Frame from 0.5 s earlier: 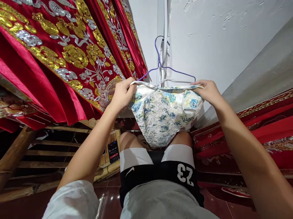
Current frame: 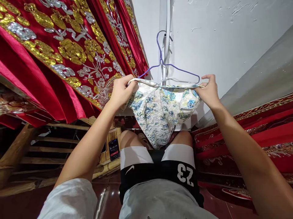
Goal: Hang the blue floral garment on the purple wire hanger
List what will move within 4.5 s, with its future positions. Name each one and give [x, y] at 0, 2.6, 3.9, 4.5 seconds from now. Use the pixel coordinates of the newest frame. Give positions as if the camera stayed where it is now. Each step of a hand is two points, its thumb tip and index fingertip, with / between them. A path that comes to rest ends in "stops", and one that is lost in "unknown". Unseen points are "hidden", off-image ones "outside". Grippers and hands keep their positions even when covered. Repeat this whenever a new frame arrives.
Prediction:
blue floral garment: [160, 113] [171, 110] [157, 111] [158, 110]
purple wire hanger: [164, 67] [188, 67] [165, 68] [165, 68]
left hand: [134, 82]/[133, 89] [131, 99]/[147, 99] [157, 135]/[155, 127] [151, 133]/[144, 127]
right hand: [192, 89]/[197, 79] [228, 98]/[224, 100] [163, 127]/[166, 133] [166, 131]/[169, 140]

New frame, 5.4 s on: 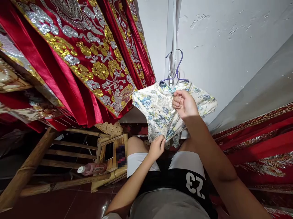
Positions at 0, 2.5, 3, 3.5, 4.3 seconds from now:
blue floral garment: [166, 113] [170, 141] [169, 133] [166, 130] [166, 123]
purple wire hanger: [175, 78] [175, 78] [175, 78] [175, 78] [185, 87]
left hand: [164, 140]/[163, 144] [164, 125]/[171, 126] [163, 145]/[158, 143] [151, 132]/[145, 136] [153, 99]/[152, 98]
right hand: [176, 89]/[177, 95] [170, 136]/[173, 135] [176, 102]/[171, 94] [175, 101]/[173, 99] [192, 111]/[193, 114]

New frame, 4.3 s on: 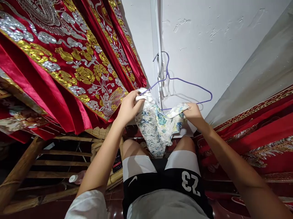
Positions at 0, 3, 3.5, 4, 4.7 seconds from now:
blue floral garment: [158, 125] [161, 111] [154, 123] [154, 117] [164, 111]
purple wire hanger: [172, 88] hidden [156, 87] stops
right hand: [182, 110]/[184, 113] [174, 145]/[167, 147] [168, 138]/[168, 142] [164, 136]/[164, 137] [162, 137]/[161, 142]

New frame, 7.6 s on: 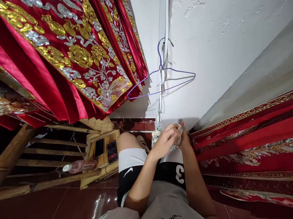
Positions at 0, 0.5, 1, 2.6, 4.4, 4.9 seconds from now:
blue floral garment: [170, 137] [168, 140] [157, 125] [164, 118] hidden [149, 133]
left hand: [179, 133]/[179, 139] [158, 138]/[155, 145] [127, 125]/[132, 125] [130, 87]/[131, 88] unknown
right hand: [181, 122]/[169, 131] [171, 127]/[168, 124] [173, 103]/[171, 104] [208, 96]/[205, 95] [171, 153]/[162, 129] [194, 108]/[189, 114]

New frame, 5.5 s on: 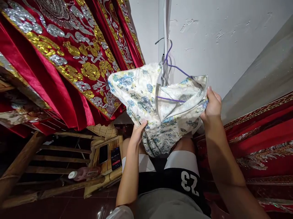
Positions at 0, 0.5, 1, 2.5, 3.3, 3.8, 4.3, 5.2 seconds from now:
blue floral garment: [158, 113] [160, 118] [157, 114] [172, 115] [163, 112] [166, 113] [178, 112] [166, 136]
left hand: [146, 120]/[143, 115] [157, 136]/[152, 127] [161, 139]/[158, 131] [165, 106]/[163, 97] [121, 92]/[123, 98] unknown
right hand: [208, 87]/[200, 91] [198, 124]/[199, 121] [166, 137]/[168, 146] [172, 92]/[170, 101] [169, 122]/[170, 129] [161, 129]/[163, 137] [178, 130]/[180, 138] [178, 112]/[176, 124]

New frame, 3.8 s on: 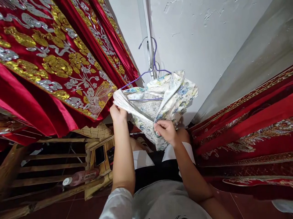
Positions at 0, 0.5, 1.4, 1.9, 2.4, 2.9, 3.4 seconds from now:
blue floral garment: [158, 108] [171, 105] [159, 132] [157, 124] [152, 120] [150, 121] [150, 122]
purple wire hanger: [153, 78] [153, 78] [153, 78] [153, 78] [153, 78] [153, 78] [160, 80]
right hand: [154, 125]/[156, 133] [171, 124]/[174, 131] [170, 106]/[169, 118] unknown

